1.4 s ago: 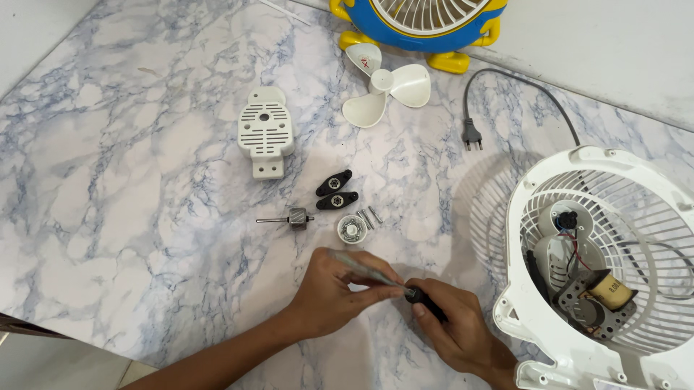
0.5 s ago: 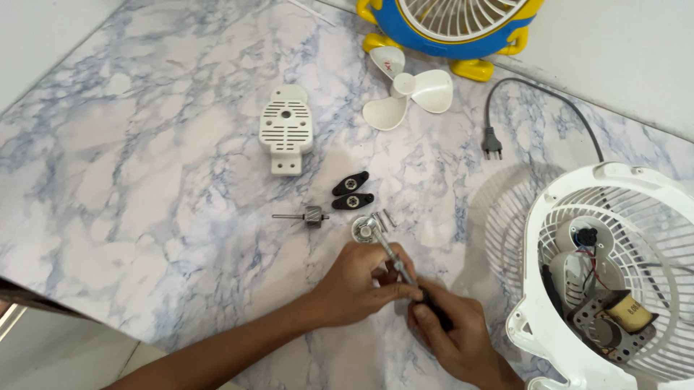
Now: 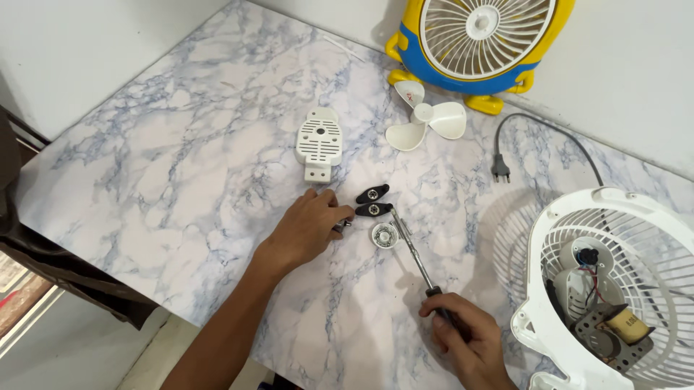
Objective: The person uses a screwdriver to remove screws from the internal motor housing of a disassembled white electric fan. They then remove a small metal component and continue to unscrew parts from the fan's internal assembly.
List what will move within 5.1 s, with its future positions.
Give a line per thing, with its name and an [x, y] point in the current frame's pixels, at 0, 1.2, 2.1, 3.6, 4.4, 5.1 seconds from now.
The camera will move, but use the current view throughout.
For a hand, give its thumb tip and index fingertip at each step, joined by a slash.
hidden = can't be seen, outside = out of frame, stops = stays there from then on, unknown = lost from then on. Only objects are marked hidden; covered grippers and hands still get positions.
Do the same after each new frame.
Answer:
black-handled screwdriver: [426, 278] [478, 296] [527, 190] [502, 209] [501, 208] [509, 206]
metal motor rotor with shaft: [342, 223] [386, 249] [438, 255] [436, 264] stops
white fan housing with motor: [616, 298] [643, 315] [679, 297] [662, 284] stops
left hand: [341, 242]/[352, 215] [392, 268]/[397, 238] [440, 275]/[449, 248] [430, 275]/[455, 258] [431, 278]/[453, 262] [428, 277]/[453, 265]
right hand: [435, 322]/[428, 304] [459, 297]/[459, 289] [481, 205]/[487, 200] [468, 231]/[463, 236] stops

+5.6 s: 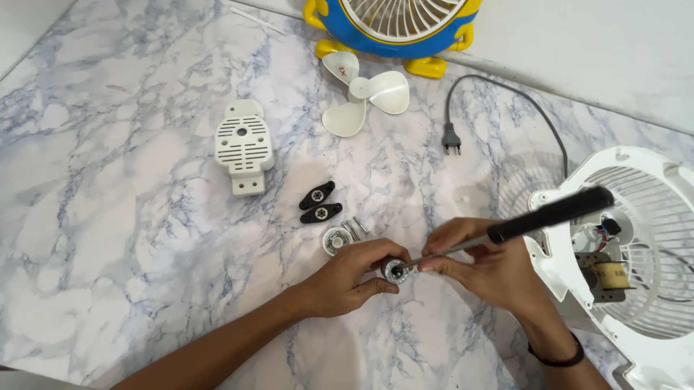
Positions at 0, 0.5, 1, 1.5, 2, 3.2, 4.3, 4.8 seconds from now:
black-handled screwdriver: [491, 235] [472, 338] [473, 349] [458, 361] [457, 357] [452, 358] stops
metal motor rotor with shaft: [395, 271] [397, 272] [398, 276] [398, 287] [397, 284] [394, 287] stops
left hand: [400, 294]/[409, 264] [400, 293]/[410, 265] [392, 289]/[414, 268] [401, 303]/[413, 280] [403, 297]/[407, 279] [399, 297]/[404, 281] stops
right hand: [427, 266]/[435, 254] [419, 293]/[424, 282] [418, 293]/[435, 297] [412, 302]/[429, 308] [409, 298]/[430, 307] [407, 298]/[423, 303] [406, 302]/[424, 309] [408, 303]/[425, 310]

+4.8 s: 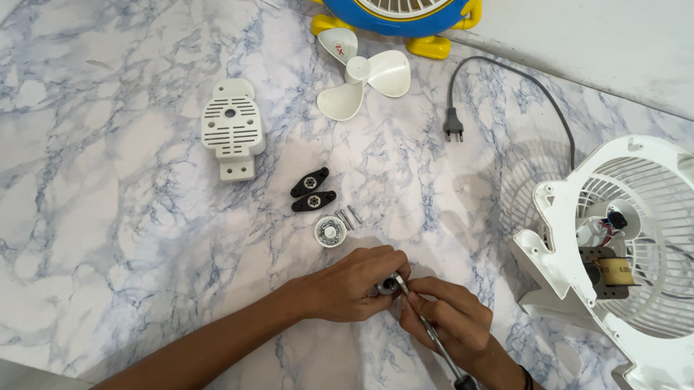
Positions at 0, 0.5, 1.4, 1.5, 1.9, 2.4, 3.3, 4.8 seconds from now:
left hand: [388, 295]/[400, 280] [386, 296]/[398, 280] [389, 293]/[399, 278] [387, 292]/[397, 277] [395, 290]/[401, 275] [394, 292]/[402, 275] [399, 316]/[383, 290] [394, 312]/[389, 291]

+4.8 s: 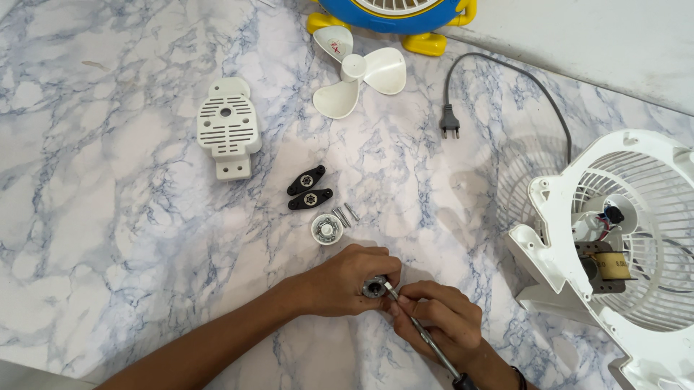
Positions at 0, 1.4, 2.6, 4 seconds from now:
black-handled screwdriver: [448, 363] [475, 339] [452, 354] [452, 353]
metal motor rotor with shaft: [374, 287] [393, 263] [393, 272] [391, 268]
left hand: [392, 309]/[386, 288] [400, 282]/[401, 247] [394, 297]/[410, 259] [398, 288]/[407, 261]
right hand: [393, 305]/[410, 309] [425, 277]/[439, 275] [405, 292]/[423, 299] [405, 288]/[423, 299]

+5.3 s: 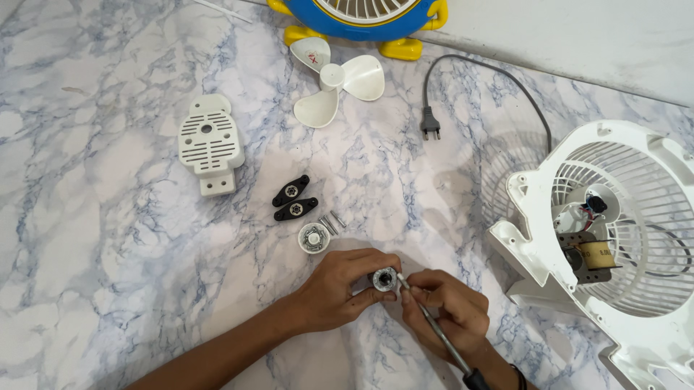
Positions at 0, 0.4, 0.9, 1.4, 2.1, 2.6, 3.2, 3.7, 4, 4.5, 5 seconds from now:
black-handled screwdriver: [455, 355] [456, 360] [448, 364] [448, 365] [446, 367] [441, 364] [454, 349] [462, 345] [463, 345] [461, 341] [464, 348]
left hand: [396, 300]/[399, 269] [393, 301]/[401, 271] [392, 302]/[403, 272] [385, 299]/[402, 273] [381, 294]/[401, 271] [381, 296]/[395, 269] [388, 303]/[396, 266] [386, 294]/[394, 260] [386, 291]/[396, 260] [389, 303]/[397, 267] [384, 299]/[400, 268]
right hand: [403, 291]/[425, 306] [403, 293]/[425, 307] [398, 297]/[419, 307] [398, 301]/[418, 310] [391, 305]/[406, 306] [394, 303]/[408, 308] [401, 294]/[410, 293] [402, 294]/[412, 289] [404, 293]/[416, 291] [403, 293]/[412, 289] [402, 295]/[417, 297]

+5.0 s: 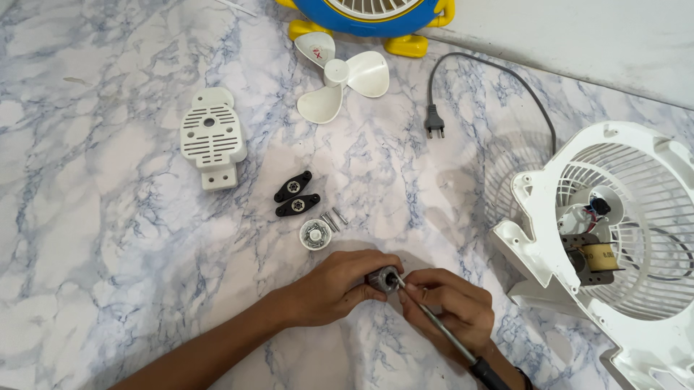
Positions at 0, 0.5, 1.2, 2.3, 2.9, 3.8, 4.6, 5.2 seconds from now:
black-handled screwdriver: [463, 349] [455, 358] [458, 353] [458, 363] [451, 363] [451, 358] [446, 352] [442, 370]
metal motor rotor with shaft: [383, 280] [381, 283] [381, 284] [380, 282] [383, 283] [382, 277] [382, 271] [376, 293]
left hand: [384, 298]/[400, 267] [376, 296]/[399, 266] [378, 302]/[399, 274] [374, 299]/[389, 273] [377, 297]/[398, 270] [375, 290]/[397, 265] [369, 281]/[393, 258] [365, 298]/[391, 282]
right hand: [402, 294]/[416, 297] [398, 298]/[412, 301] [397, 297]/[413, 300] [399, 302]/[419, 309] [396, 299]/[416, 308] [398, 295]/[415, 303] [396, 291]/[409, 296] [393, 309]/[405, 314]

